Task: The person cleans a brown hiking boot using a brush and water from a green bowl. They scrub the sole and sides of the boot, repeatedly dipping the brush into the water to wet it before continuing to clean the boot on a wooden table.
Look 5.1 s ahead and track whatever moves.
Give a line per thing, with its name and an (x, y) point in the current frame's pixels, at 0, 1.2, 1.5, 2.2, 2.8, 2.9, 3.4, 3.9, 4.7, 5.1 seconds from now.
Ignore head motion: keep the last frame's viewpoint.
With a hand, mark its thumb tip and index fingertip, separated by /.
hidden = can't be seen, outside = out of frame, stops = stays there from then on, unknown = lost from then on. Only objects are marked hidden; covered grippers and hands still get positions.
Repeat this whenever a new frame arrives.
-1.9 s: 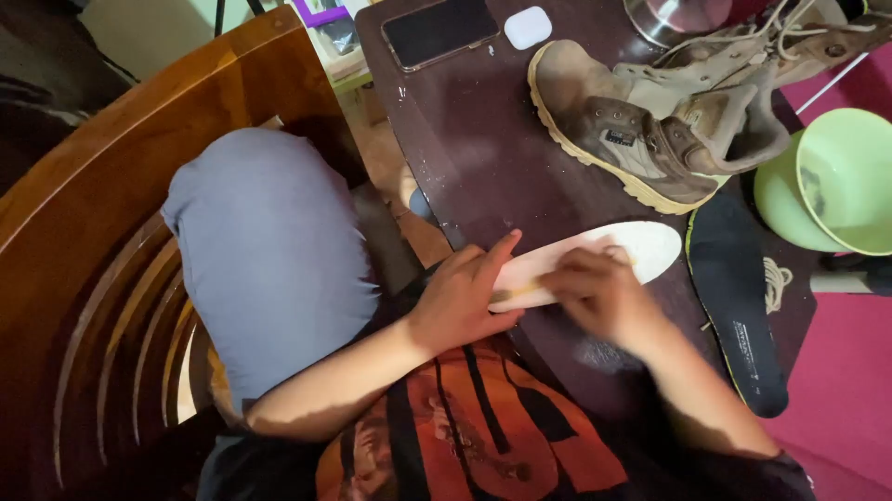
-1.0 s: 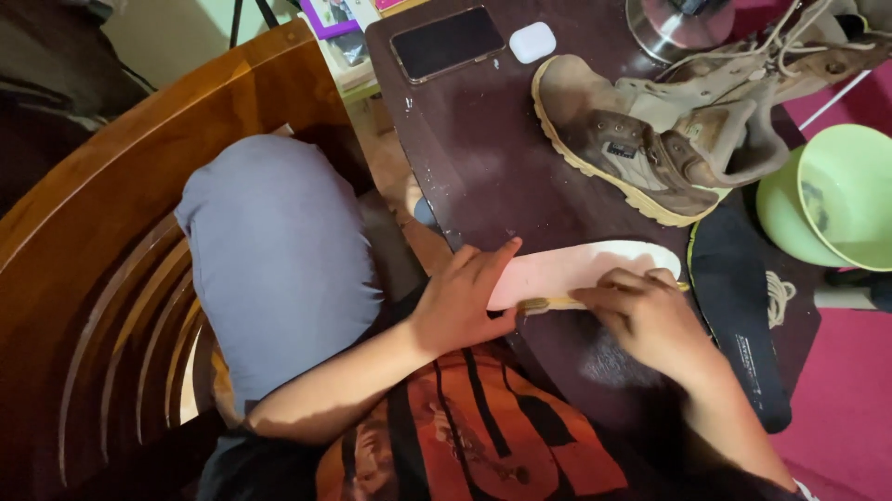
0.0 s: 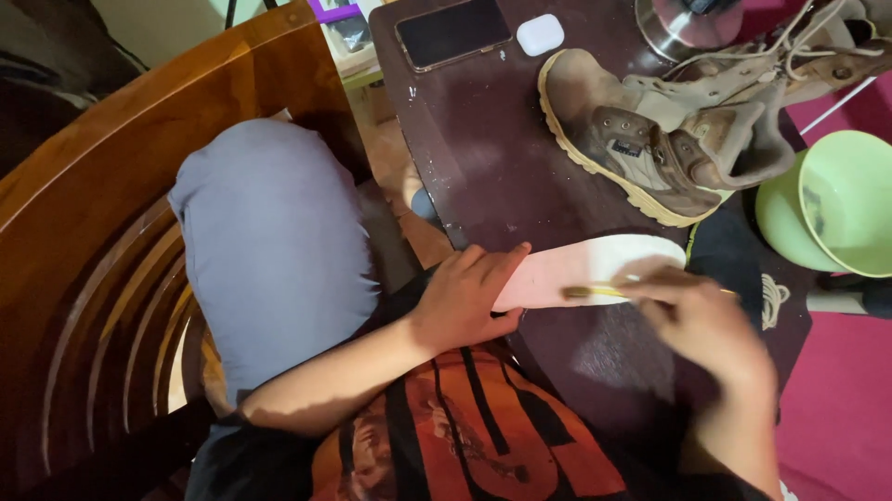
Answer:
white insole: (587, 270) (572, 265) (652, 190) (762, 305) stops
yellow toothbrush: (622, 291) (704, 246) (657, 312) (833, 314) (631, 302) (629, 297) (617, 288) (615, 294) outside (866, 210)
brown hiking boot without laces: (661, 142) (661, 142) (661, 142) (661, 142) (661, 142) (661, 142) (680, 126) (625, 176) (594, 221) (616, 256)
left hand: (520, 308)/(525, 247) (518, 298)/(517, 245) (549, 323)/(527, 261) (369, 369)/(391, 278) (491, 167)/(510, 137) (533, 153)/(571, 122) (551, 123)/(610, 71) (501, 238)/(508, 164) (515, 307)/(515, 247) (532, 343)/(539, 310)
right hand: (643, 304)/(618, 290) (680, 272)/(702, 244) (629, 322)/(646, 269) (794, 338)/(841, 327) (640, 287)/(659, 319) (625, 284)/(642, 309) (619, 275)/(638, 304) (618, 286)/(632, 311) outside outside/(883, 216)

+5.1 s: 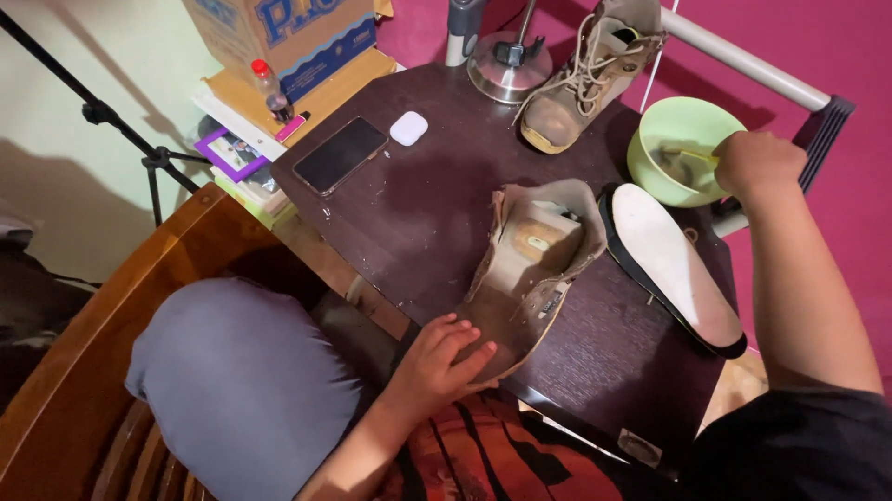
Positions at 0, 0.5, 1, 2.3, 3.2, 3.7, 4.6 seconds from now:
yellow toothbrush: (705, 157) (799, 106) (737, 134) (694, 177) (621, 290) (591, 221) (657, 224)
brown hiking boot without laces: (527, 278) (545, 287) (594, 338) (552, 304) (503, 271) (509, 229) (527, 252)
left hand: (502, 377)/(491, 347) (500, 377)/(499, 377) (521, 423)/(524, 420) (473, 396)/(483, 341) (423, 359)/(415, 325) (446, 309)/(445, 253) (468, 320)/(478, 314)
right hand: (731, 166)/(719, 156) (822, 127)/(804, 103) (764, 148)/(742, 135) (666, 207)/(687, 190) (604, 314)/(616, 287) (606, 230)/(591, 221) (645, 237)/(650, 222)

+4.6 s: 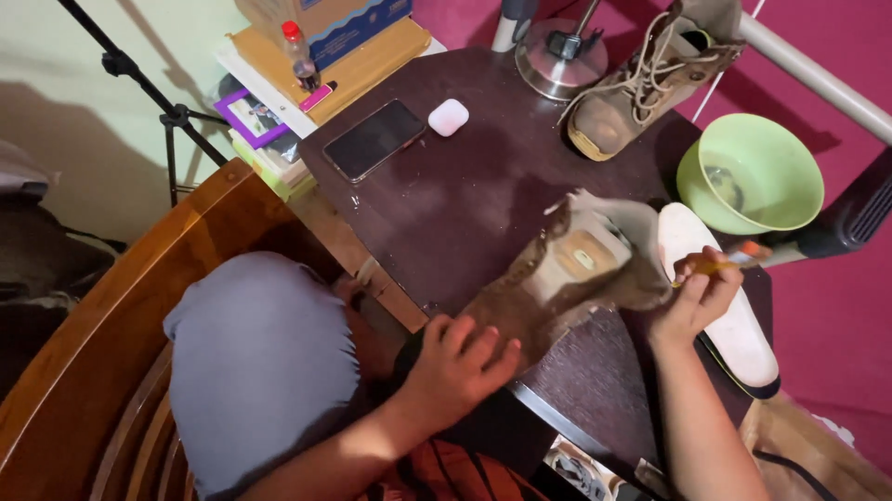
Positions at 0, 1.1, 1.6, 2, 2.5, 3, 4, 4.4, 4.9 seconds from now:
yellow toothbrush: (716, 264) (636, 246) (650, 242) (623, 257) (634, 245) (626, 260) (612, 267) (594, 293) (603, 261)
brown hiking boot without laces: (569, 278) (503, 279) (515, 265) (518, 267) (518, 267) (521, 270) (515, 273) stops
left hand: (502, 350)/(515, 347) (475, 376)/(462, 335) (477, 359)/(466, 315) (466, 363)/(441, 311) (464, 364)/(439, 311) (449, 372)/(432, 316) (449, 380)/(435, 325) (457, 388)/(438, 334) (461, 392)/(440, 337)
right hand: (702, 278)/(706, 259) (648, 256)/(637, 252) (671, 248)/(669, 269) (637, 257)/(632, 279) (648, 245)/(657, 279) (637, 262)/(634, 285) (619, 283)/(630, 295) (604, 306)/(614, 328) (609, 277)/(630, 307)

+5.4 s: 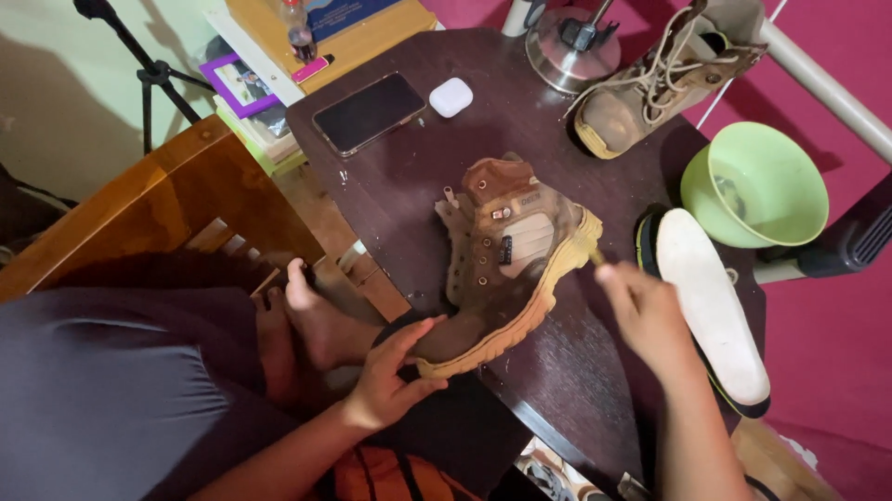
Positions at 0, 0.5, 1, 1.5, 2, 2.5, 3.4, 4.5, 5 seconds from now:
yellow toothbrush: (598, 259) (607, 254) (598, 265) (609, 261) (618, 255) (611, 258) (605, 269) (542, 320) (608, 293)
brown hiking boot without laces: (510, 263) (513, 263) (512, 263) (533, 240) (547, 227) (541, 228) stops
left hand: (445, 384)/(429, 323) (446, 383)/(430, 322) (446, 383)/(436, 321) (470, 348)/(461, 292) (481, 330)/(470, 273) (471, 341)/(460, 283) (467, 346)/(466, 303) (464, 348)/(465, 309) (466, 350)/(465, 311)
right hand: (602, 273)/(624, 308) (612, 267)/(627, 302) (606, 280)/(623, 312) (615, 276)/(632, 310) (623, 273)/(627, 298) (621, 276)/(622, 304) (616, 287)/(626, 315) (538, 328)/(568, 326) (592, 301)/(612, 302)

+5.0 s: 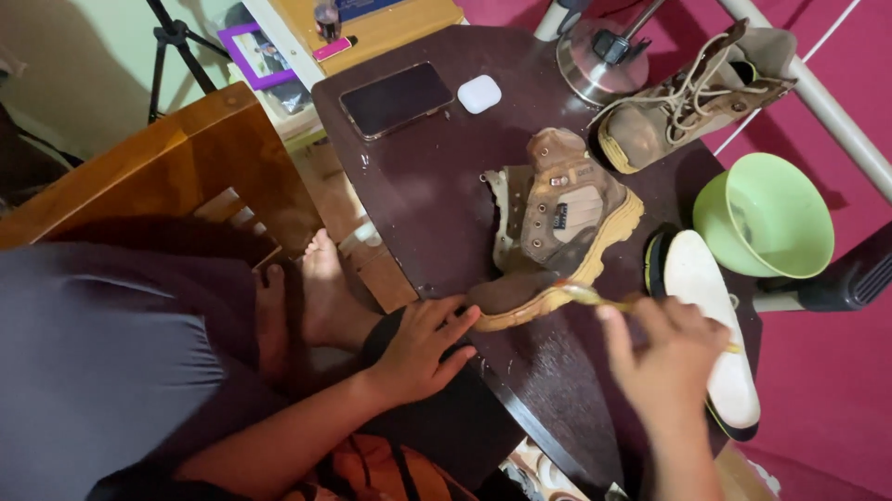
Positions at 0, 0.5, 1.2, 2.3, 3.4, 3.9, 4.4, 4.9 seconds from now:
yellow toothbrush: (622, 306) (568, 331) (584, 316) (578, 309) (616, 282) (630, 266) (622, 275) (627, 265)
right hand: (606, 312)/(624, 315) (553, 335)/(581, 339) (573, 323)/(593, 323) (557, 317)/(589, 321) (621, 284)/(618, 305) (645, 283)/(633, 267) (632, 295)/(627, 286) (637, 287)/(636, 300)

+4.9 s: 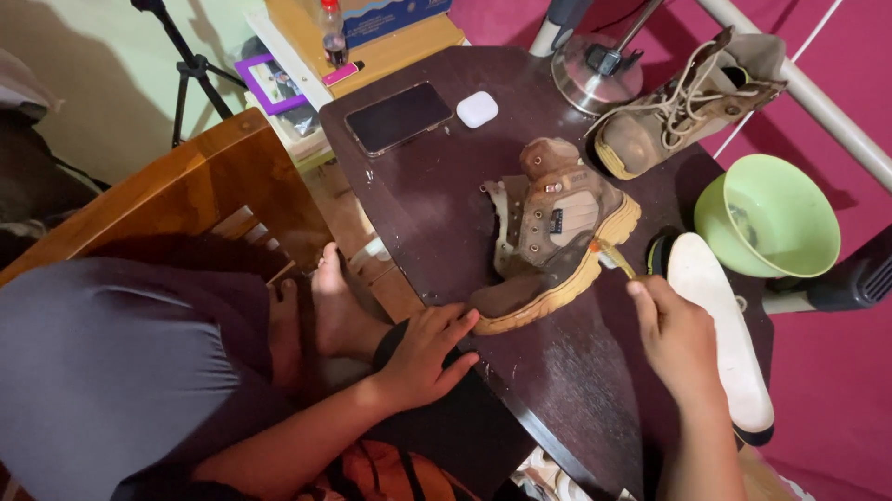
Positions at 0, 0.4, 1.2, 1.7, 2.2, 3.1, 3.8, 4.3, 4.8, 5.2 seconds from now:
yellow toothbrush: (624, 267) (607, 290) (614, 275) (622, 276) (566, 324) (577, 309) (582, 303) (590, 292) (598, 288) (579, 322)
brown hiking boot without laces: (555, 237) (555, 238) (556, 237) (557, 238) (557, 235) (556, 235) (557, 237) (555, 237) (558, 236) (537, 275)
left hand: (473, 354)/(476, 314) (474, 354)/(476, 313) (474, 353)/(476, 312) (475, 355)/(478, 314) (475, 353)/(476, 313) (474, 352)/(475, 310) (477, 354)/(476, 311) (474, 355)/(477, 313) (486, 348)/(475, 296) (473, 379)/(475, 325)
right hand: (635, 289)/(636, 301) (617, 311)/(612, 320) (627, 298)/(617, 293) (634, 295)/(626, 292) (575, 337)/(577, 328) (592, 315)/(593, 321) (595, 315)/(601, 315) (604, 294)/(619, 318) (612, 285)/(614, 307) (585, 325)/(587, 322)

